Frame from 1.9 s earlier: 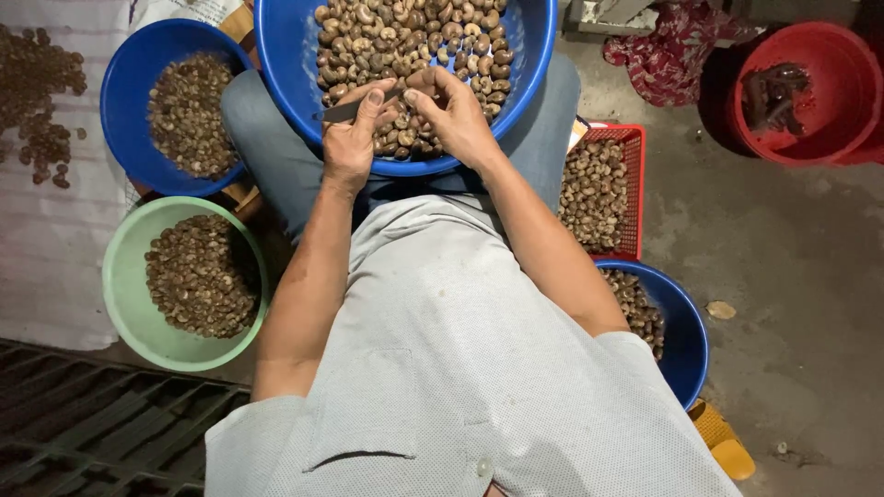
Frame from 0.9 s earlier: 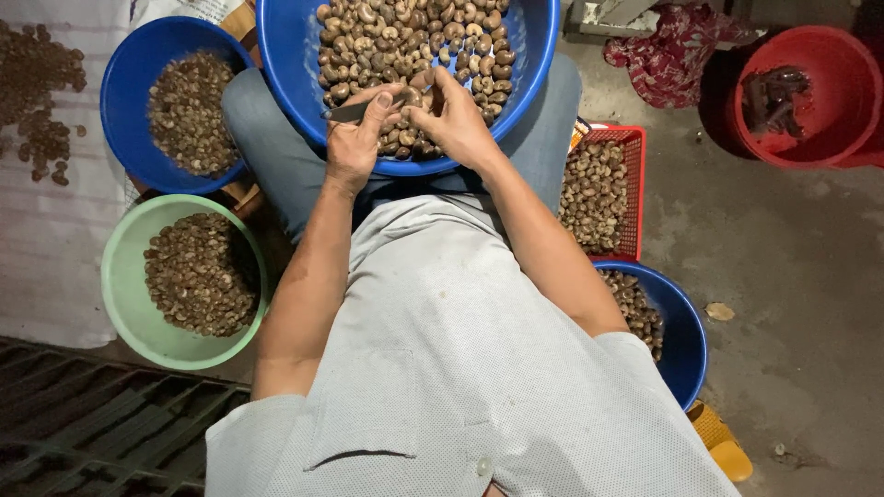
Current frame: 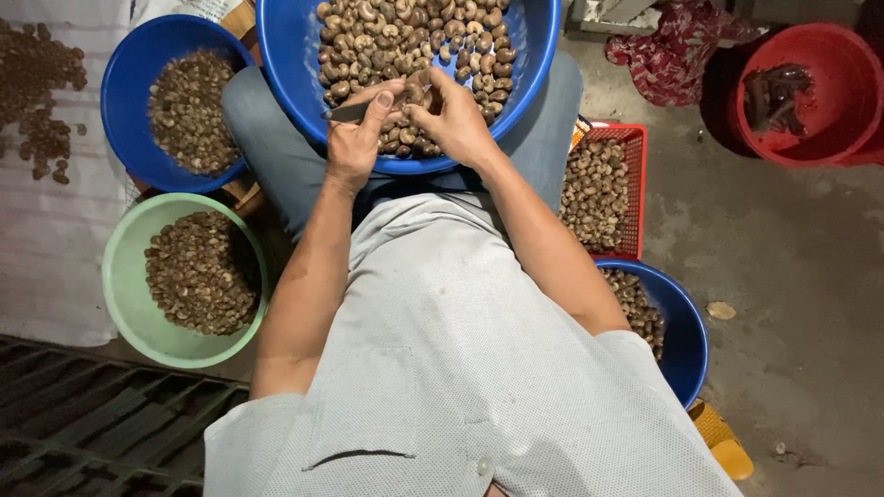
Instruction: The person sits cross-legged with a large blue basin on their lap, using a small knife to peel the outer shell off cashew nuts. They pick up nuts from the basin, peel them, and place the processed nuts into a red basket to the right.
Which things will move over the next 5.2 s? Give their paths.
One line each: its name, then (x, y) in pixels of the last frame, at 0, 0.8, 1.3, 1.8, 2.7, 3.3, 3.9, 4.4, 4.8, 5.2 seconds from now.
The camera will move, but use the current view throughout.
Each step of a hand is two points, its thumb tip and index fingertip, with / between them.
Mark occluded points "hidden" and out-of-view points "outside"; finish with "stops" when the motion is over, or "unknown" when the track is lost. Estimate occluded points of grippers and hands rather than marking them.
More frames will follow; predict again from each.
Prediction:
small dark knife: (356, 110) (355, 106) (358, 104) (354, 111) (345, 101) (350, 106) (335, 110) (332, 108) (340, 111) (345, 110)
cashew nut: (410, 98) (492, 106) hidden hidden hidden hidden hidden hidden hidden hidden
left hand: (386, 97)/(397, 84) (382, 91)/(391, 82) (386, 91)/(393, 80) (386, 96)/(391, 74) (359, 85)/(362, 66) (370, 92)/(381, 73) (358, 92)/(375, 78) (352, 91)/(367, 74) (367, 95)/(378, 77) (371, 97)/(385, 84)
right hand: (414, 113)/(416, 85) (492, 110)/(495, 83) (588, 275)/(613, 269) (459, 78)/(450, 60) (403, 116)/(398, 72) (399, 90)/(389, 88) (397, 94)/(389, 87) (395, 94)/(388, 88) (397, 95)/(391, 90) (403, 93)/(389, 87)

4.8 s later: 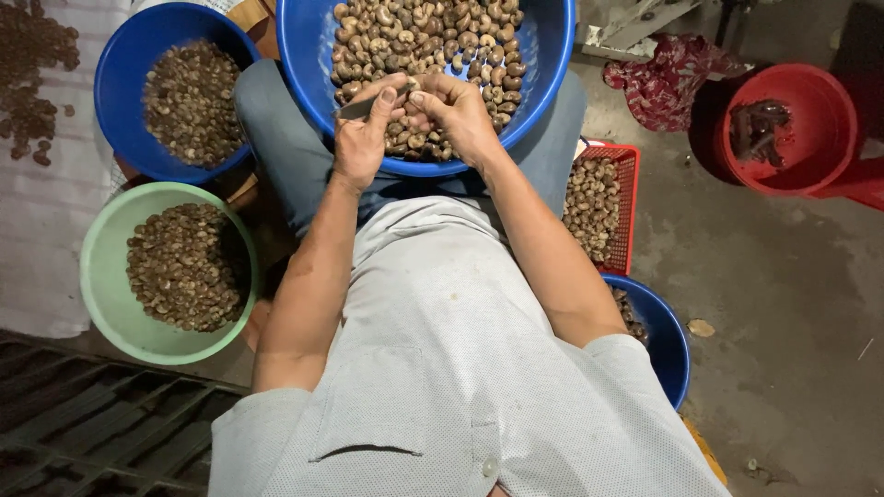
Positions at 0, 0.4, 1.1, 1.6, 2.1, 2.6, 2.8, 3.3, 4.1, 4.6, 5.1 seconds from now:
left hand: (390, 94)/(401, 79) (394, 96)/(407, 86) (389, 95)/(400, 83) (389, 94)/(399, 82) (389, 97)/(403, 87) (386, 94)/(396, 82) (391, 96)/(401, 83) (383, 91)/(397, 81) (395, 94)/(405, 87) (397, 95)/(408, 88) (403, 96)/(413, 94)
right hand: (416, 97)/(410, 92) (422, 96)/(407, 89) (417, 99)/(409, 83) (420, 100)/(413, 83) (417, 101)/(411, 81) (415, 101)/(409, 82) (419, 101)/(410, 79) (419, 97)/(414, 77) (583, 197)/(589, 186) (601, 267)/(607, 260) (460, 90)/(456, 90)

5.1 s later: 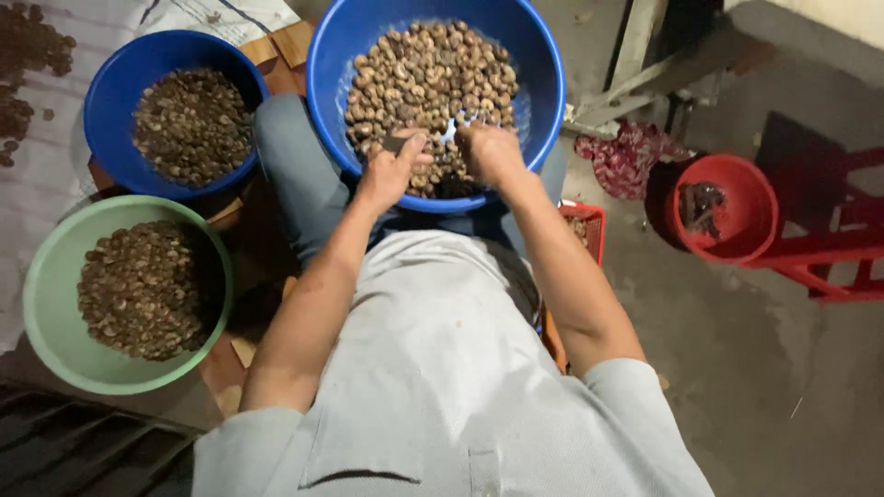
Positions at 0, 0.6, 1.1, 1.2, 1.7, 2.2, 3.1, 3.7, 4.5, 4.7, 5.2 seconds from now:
cashew nut: hidden hidden hidden hidden (434, 140) (440, 138) (440, 142) (442, 137) (448, 138) (451, 137) (445, 141)
right hand: (470, 137)/(466, 137) (464, 162)/(465, 157) (453, 166)/(453, 168) (448, 164)/(447, 167) (438, 141)/(438, 139) (442, 143)/(444, 131) (442, 147)/(447, 136) (446, 144)/(447, 130) (456, 140)/(446, 135) (458, 140)/(448, 136) (449, 145)/(446, 128)

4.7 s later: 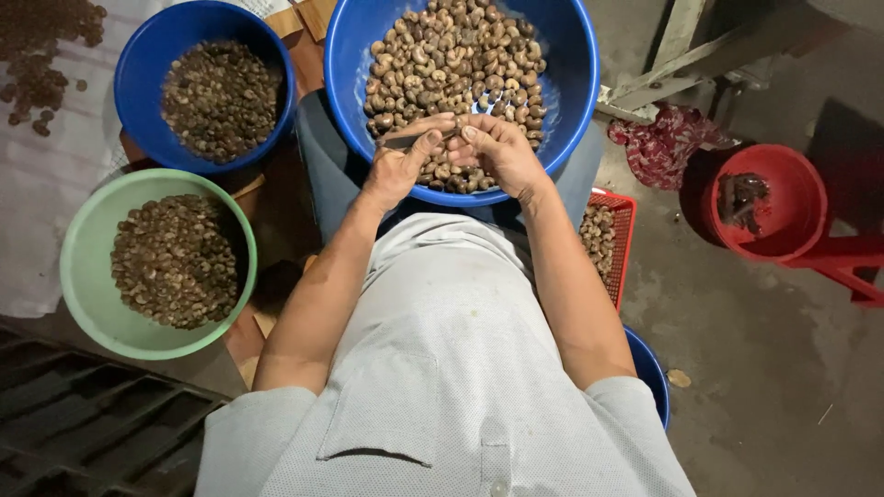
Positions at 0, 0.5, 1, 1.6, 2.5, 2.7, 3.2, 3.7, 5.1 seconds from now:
right hand: (469, 128)/(458, 123) (459, 134)/(457, 115) (452, 140)/(456, 111) (458, 136)/(456, 120) (464, 134)/(452, 120) (464, 134)/(454, 120) (465, 131)/(453, 115) (462, 130)/(455, 117) (602, 293)/(613, 297)

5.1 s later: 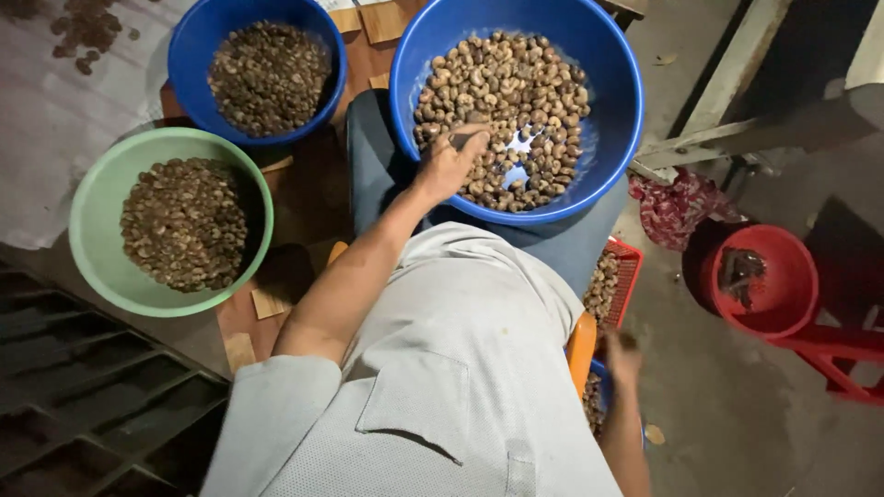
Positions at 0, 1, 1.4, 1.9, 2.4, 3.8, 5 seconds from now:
left hand: (483, 136)/(493, 133) (484, 130)/(494, 122) (486, 137)/(494, 129) (486, 130)/(501, 124) (497, 141)/(511, 135) (493, 140)/(508, 133) (502, 143)/(514, 140)
right hand: (602, 327)/(610, 333) (611, 176)/(616, 153) (538, 158)/(537, 162) (520, 149)/(515, 141) (509, 155)/(507, 145) (509, 152)/(509, 143) (520, 150)/(510, 148)

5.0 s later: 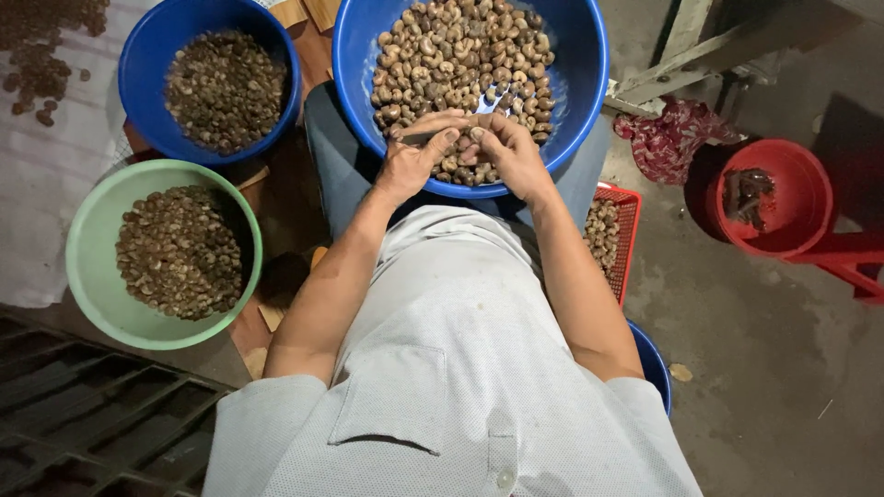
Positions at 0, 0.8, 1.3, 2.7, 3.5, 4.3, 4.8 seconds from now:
left hand: (455, 128)/(467, 122) (460, 130)/(467, 121) (447, 124)/(459, 115) (450, 124)/(465, 118) (446, 126)/(452, 117) (444, 125)/(451, 110) (440, 123)/(448, 109)
right hand: (478, 130)/(468, 129) (471, 131)/(463, 119) (479, 128)/(464, 115) (470, 133)/(465, 113) (609, 266)/(597, 274) (543, 132)/(534, 103) (477, 143)/(470, 132)

